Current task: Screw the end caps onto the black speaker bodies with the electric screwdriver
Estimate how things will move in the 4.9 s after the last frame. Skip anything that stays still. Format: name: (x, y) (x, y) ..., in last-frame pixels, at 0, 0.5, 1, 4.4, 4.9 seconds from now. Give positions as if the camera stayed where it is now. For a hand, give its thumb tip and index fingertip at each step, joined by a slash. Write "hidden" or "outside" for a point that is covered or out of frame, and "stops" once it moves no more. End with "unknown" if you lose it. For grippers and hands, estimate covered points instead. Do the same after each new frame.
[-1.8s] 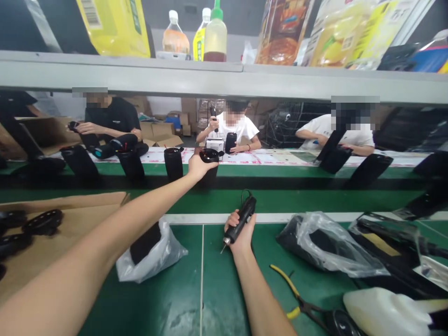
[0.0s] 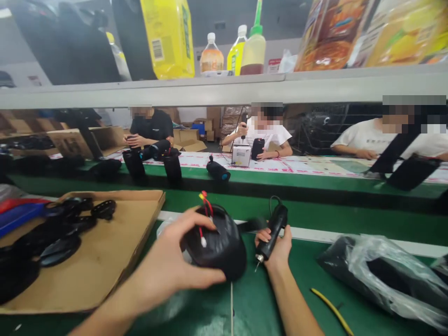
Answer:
black electric screwdriver: (272, 233) (273, 231) (270, 234) (240, 166) (251, 174)
black cylindrical speaker body: (216, 243) (224, 274) (224, 274) (238, 278) (237, 277)
left hand: (217, 265)/(211, 227) (192, 245)/(195, 235) (185, 239)/(184, 234) (233, 289)/(210, 238) (219, 278)/(204, 234)
right hand: (283, 223)/(266, 222) (285, 225)/(266, 223) (283, 225)/(265, 224) (238, 180)/(229, 193) (264, 185)/(239, 189)

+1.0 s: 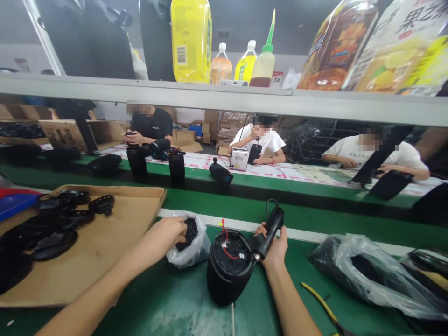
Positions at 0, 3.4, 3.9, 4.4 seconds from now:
black electric screwdriver: (268, 233) (260, 165) (268, 173) (277, 219)
black cylindrical speaker body: (230, 267) (242, 271) (242, 269) (234, 267)
left hand: (190, 234)/(189, 229) (241, 278)/(219, 232) (230, 266)/(214, 228) (188, 238)/(187, 247)
right hand: (280, 224)/(264, 224) (263, 176)/(242, 190) (285, 181)/(252, 186) (308, 188)/(276, 180)

